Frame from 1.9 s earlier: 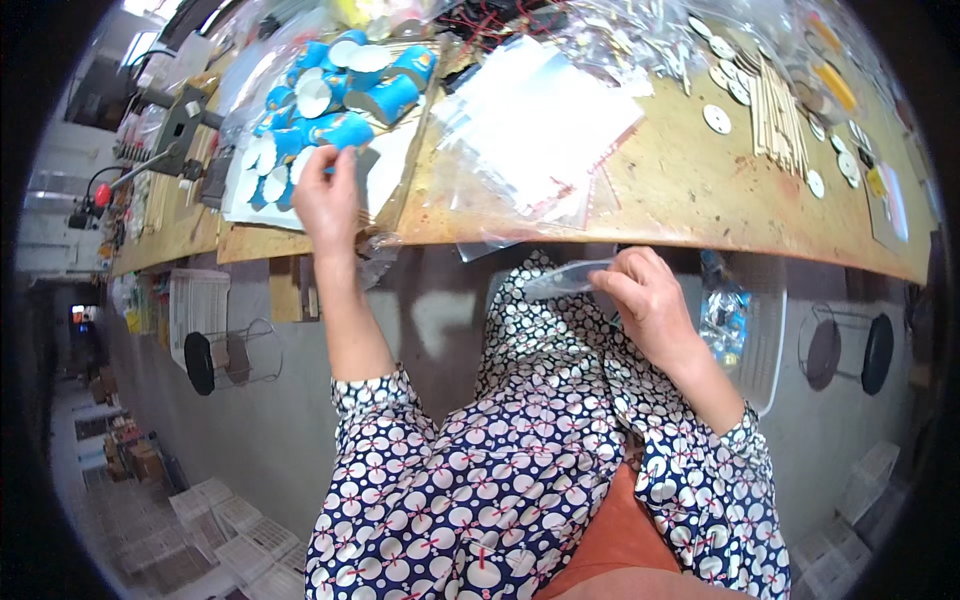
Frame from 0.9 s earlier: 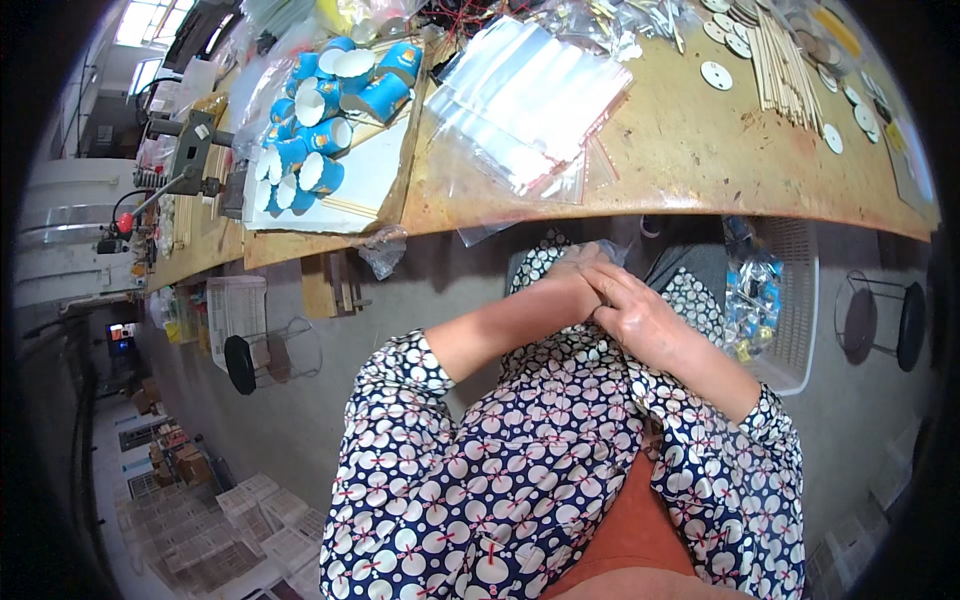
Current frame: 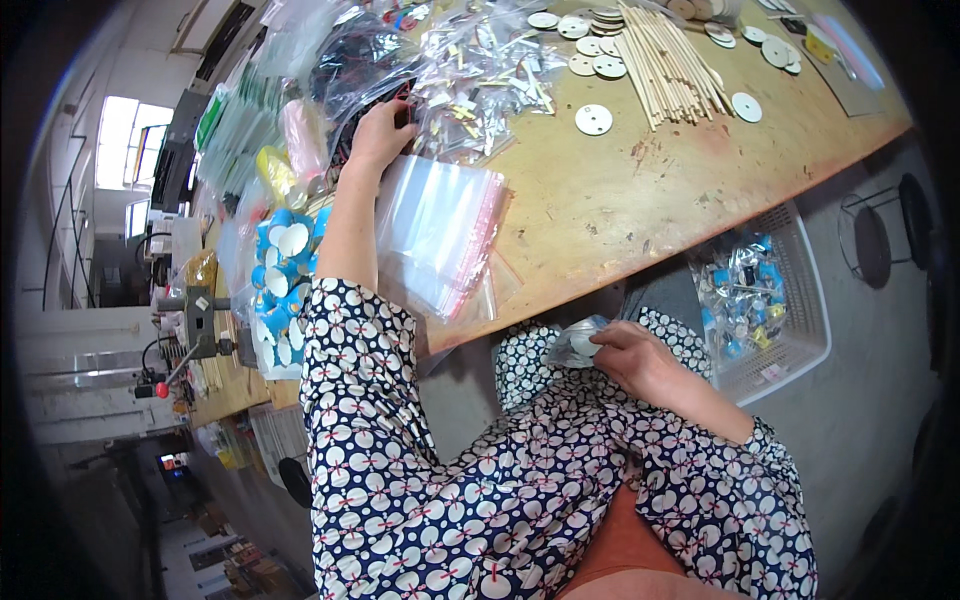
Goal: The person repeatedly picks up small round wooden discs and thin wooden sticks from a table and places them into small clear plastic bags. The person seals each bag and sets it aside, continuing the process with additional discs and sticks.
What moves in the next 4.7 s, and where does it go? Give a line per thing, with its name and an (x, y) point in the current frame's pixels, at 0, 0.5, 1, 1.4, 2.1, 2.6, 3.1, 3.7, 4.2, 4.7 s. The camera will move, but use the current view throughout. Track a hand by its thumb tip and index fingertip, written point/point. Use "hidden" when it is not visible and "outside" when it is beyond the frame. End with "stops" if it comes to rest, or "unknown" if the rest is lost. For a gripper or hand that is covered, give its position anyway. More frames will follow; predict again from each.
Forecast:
clear zip bag: (578, 343) (575, 340) (573, 344) (579, 326) (570, 330) (593, 326) (593, 334) (573, 330) (599, 322) (644, 286)
blue paper cup: (585, 340) (584, 334) (580, 342) (576, 313) (573, 328) hidden hidden hidden hidden hidden
black battery holder with wires: (402, 115) (291, 132) (255, 156) (573, 339) (581, 339) (591, 335) (600, 332) hidden hidden hidden
small clear packet of parts: hidden hidden hidden hidden hidden hidden (395, 105) (570, 311) hidden hidden
round wooden disc: (594, 120) (594, 120) (594, 120) (594, 120) (594, 120) (594, 120) (594, 120) (594, 120) (594, 120) (577, 134)
left hand: (415, 126)/(407, 111) (284, 132)/(288, 129) (257, 152)/(262, 149) (553, 353)/(564, 330) (560, 351)/(567, 335) (516, 210)/(515, 196) (386, 99)/(395, 97) (553, 326)/(564, 310) (591, 324)/(592, 318) (584, 146)/(564, 122)
right hand: (609, 369)/(605, 362) (603, 362)/(605, 356) (600, 366)/(600, 356) (596, 356)/(601, 347) (591, 361)/(595, 355) (617, 353)/(617, 344) (620, 346)/(626, 342) (589, 357)/(593, 348) (615, 339)/(619, 328) (666, 314)/(675, 309)

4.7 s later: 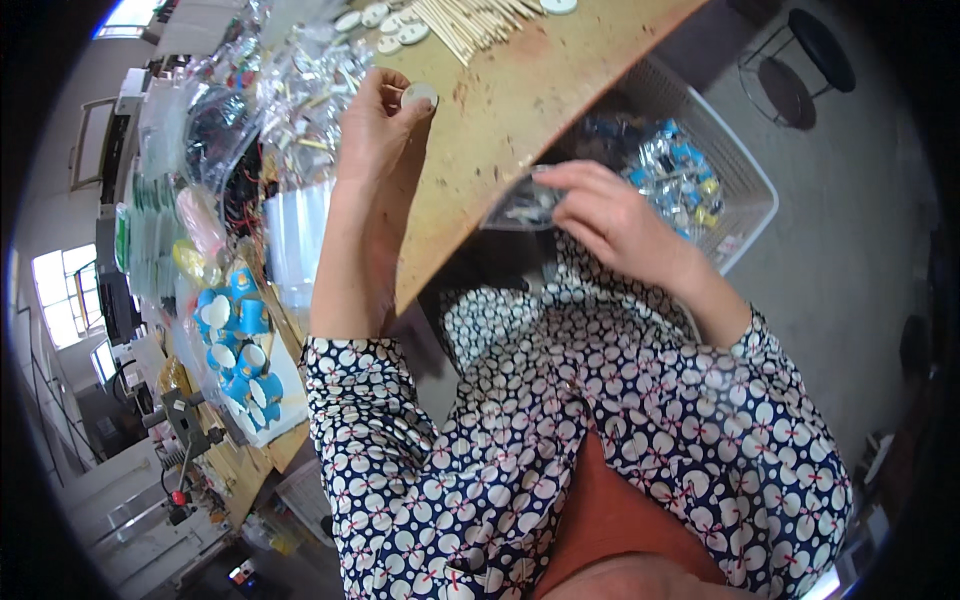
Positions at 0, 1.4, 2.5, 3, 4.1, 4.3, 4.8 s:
clear zip bag: (525, 204) (544, 205) (518, 243) (551, 216) (519, 209) (501, 241) (465, 292)
thin wooden stick: hidden (445, 53) hidden (550, 226) (533, 211) (510, 216) (478, 276)
round wooden disc: hidden hidden hidden outside (520, 209) hidden hidden
left hand: (429, 106)/(404, 94) (454, 40)/(441, 67) (537, 251)/(513, 254) (506, 2)/outside (503, 212)/(474, 154) (480, 243)/(476, 213) (400, 270)/(438, 268)
right hand: (561, 221)/(567, 213) (576, 230)/(581, 221) (550, 271)/(541, 258) (586, 241)/(585, 235) (560, 232)/(561, 218) (540, 235)/(534, 225) (516, 226)/(510, 220)

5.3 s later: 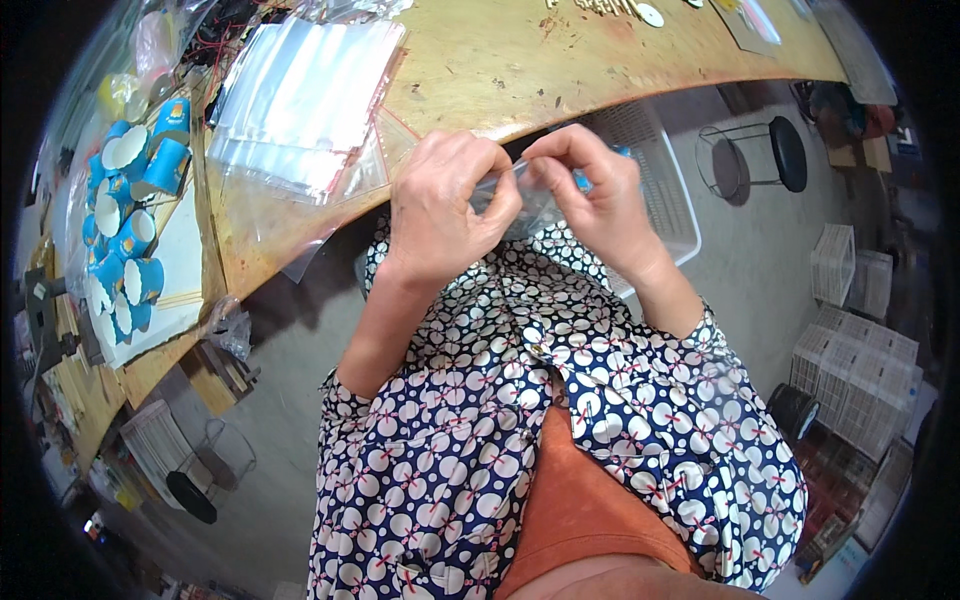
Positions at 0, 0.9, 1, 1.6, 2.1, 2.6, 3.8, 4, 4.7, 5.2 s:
clear zip bag: (518, 198) (733, 183) (733, 183) hidden hidden hidden hidden hidden hidden hidden
left hand: (500, 176)/(497, 171) (504, 152)/(490, 158) (504, 156)/(493, 163) (510, 172)/(503, 176) (511, 174)/(507, 179) (510, 179)/(504, 177) (502, 176)/(498, 178) (504, 175)/(500, 173) (510, 163)/(504, 166) (374, 86)/(347, 98)
right hand: (535, 162)/(533, 154) (739, 141)/(743, 139) (716, 46)/(703, 50) outside outside outside outside outside outside (638, 14)/outside

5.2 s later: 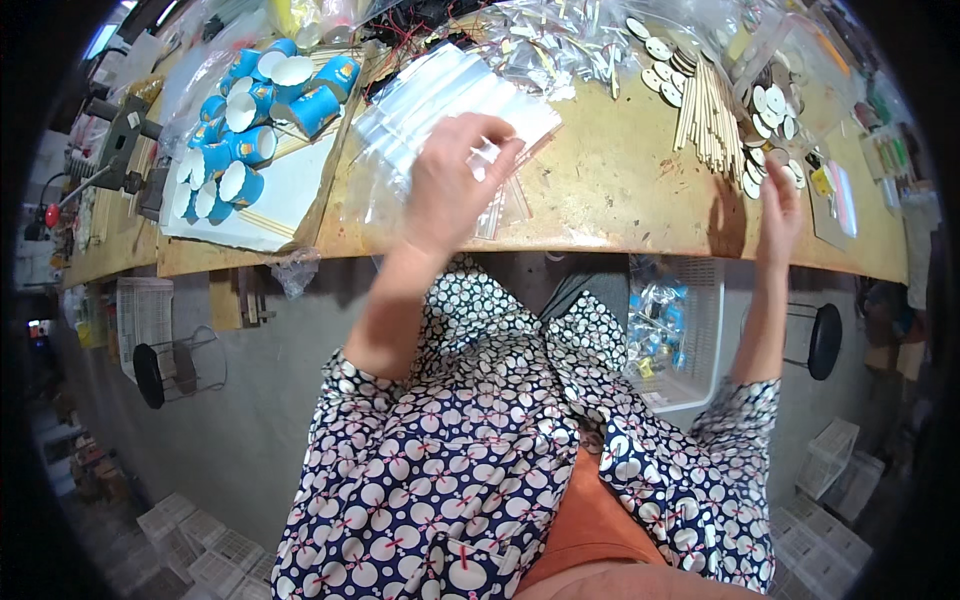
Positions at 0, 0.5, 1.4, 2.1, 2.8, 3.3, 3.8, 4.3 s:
clear zip bag: (458, 120) (369, 100) (544, 295) (558, 285) (512, 305) (479, 308) (506, 288) (522, 299)
blue paper cup: (240, 183) (240, 183) (240, 183) (240, 183) (240, 183) (233, 190) (483, 299) hidden
left hand: (527, 149)/(500, 143) (393, 100)/(396, 105) (532, 303)/(530, 298) (536, 281)/(543, 274) (490, 319)/(482, 315) (243, 199)/(238, 191) (454, 318)/(471, 309) (505, 332)/(522, 329)
right hand: (766, 178)/(768, 156) (625, 206)/(608, 193) (557, 303)/(555, 314) (568, 286)/(570, 307) (544, 309)/(542, 287) (528, 309)/(511, 297) (514, 330)/(515, 320) (509, 344)/(493, 302)

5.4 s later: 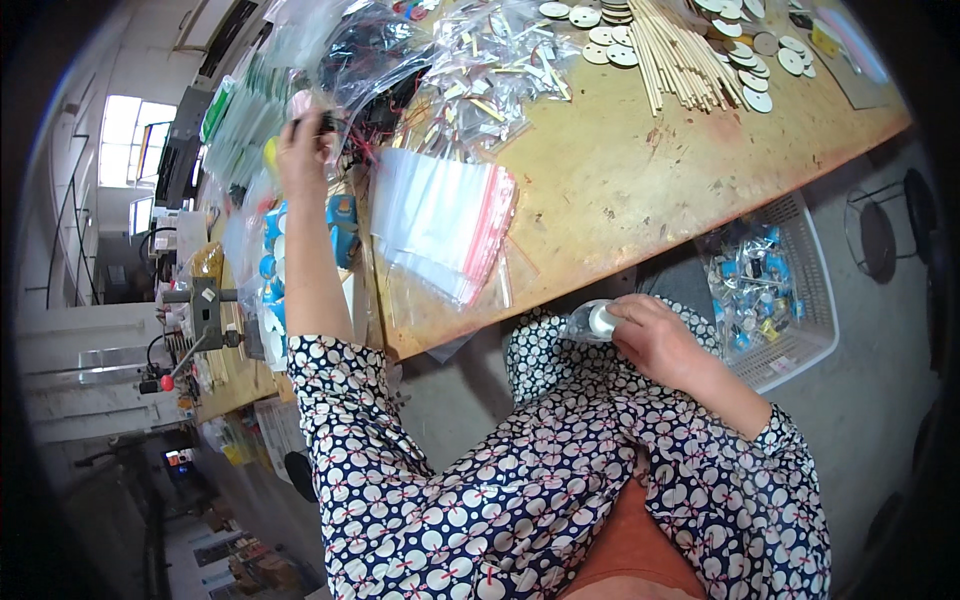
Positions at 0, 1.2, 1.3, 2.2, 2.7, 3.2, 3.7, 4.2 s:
clear zip bag: (590, 321) (573, 317) (574, 310) (593, 323) (614, 319) (597, 300) (591, 313) (621, 295)
blue paper cup: (602, 319) (584, 313) (584, 307) hidden hidden (607, 308) hidden hidden
black battery holder with wires: (318, 124) (298, 155) (351, 183) (598, 318) (627, 322) (608, 291) hidden hidden
small clear packet of parts: hidden hidden hidden hidden (482, 118) (557, 199) (594, 314) hidden
left hand: (311, 121)/(314, 119) (293, 160)/(309, 140) (355, 188)/(371, 164) (560, 305)/(560, 295) (479, 122)/(467, 121) (509, 215)/(509, 203) (577, 322)/(574, 315) (598, 323)/(594, 322)
right hand: (622, 343)/(614, 327) (602, 339)/(596, 324) (603, 336)/(600, 322) (624, 349)/(625, 339) (635, 337)/(642, 333) (629, 314)/(634, 306) (607, 344)/(610, 336) (636, 342)/(635, 334)

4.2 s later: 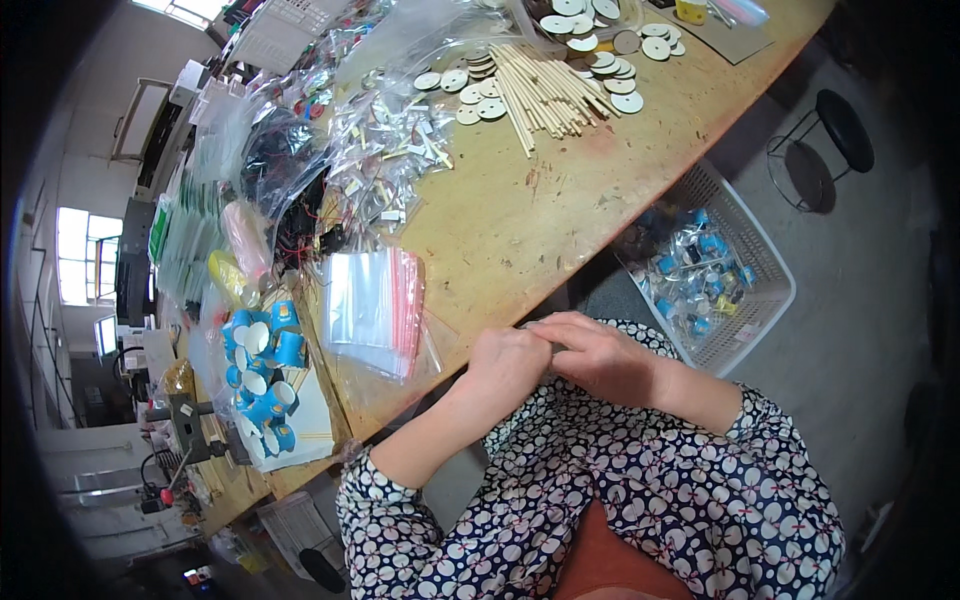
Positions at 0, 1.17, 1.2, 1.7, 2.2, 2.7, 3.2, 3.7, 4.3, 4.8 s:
clear zip bag: (537, 330) (565, 310) (568, 314) (588, 288) (589, 281) (567, 306) (593, 302) (603, 294) (594, 280) (539, 347)
black battery holder with wires: hidden hidden hidden (606, 276) (600, 262) (562, 288) hidden hidden hidden hidden
round wooden disc: (490, 108) (578, 287) (582, 291) hidden hidden hidden hidden hidden hidden hidden
thin wooden stick: hidden hidden hidden (510, 117) (530, 258) (577, 308) hidden hidden hidden hidden
round wooden disc: hidden hidden hidden hidden hidden hidden hidden (597, 66) (601, 287) (547, 350)
left hand: (529, 360)/(526, 360) (562, 277)/(558, 254) (564, 274)/(560, 254) (509, 131)/(495, 148) (474, 274)/(470, 263) (551, 324)/(554, 309) (568, 200)/(574, 186) (585, 84)/(597, 65) (582, 283)/(586, 247) (495, 335)/(525, 326)
right hand: (563, 367)/(561, 361) (595, 314)/(596, 301) (596, 315)/(596, 300) (611, 313)/(617, 302) (615, 306)/(617, 294) (591, 336)/(582, 322) (625, 327)/(624, 318) (633, 317)/(633, 310) (619, 305)/(622, 294) (573, 322)/(567, 317)

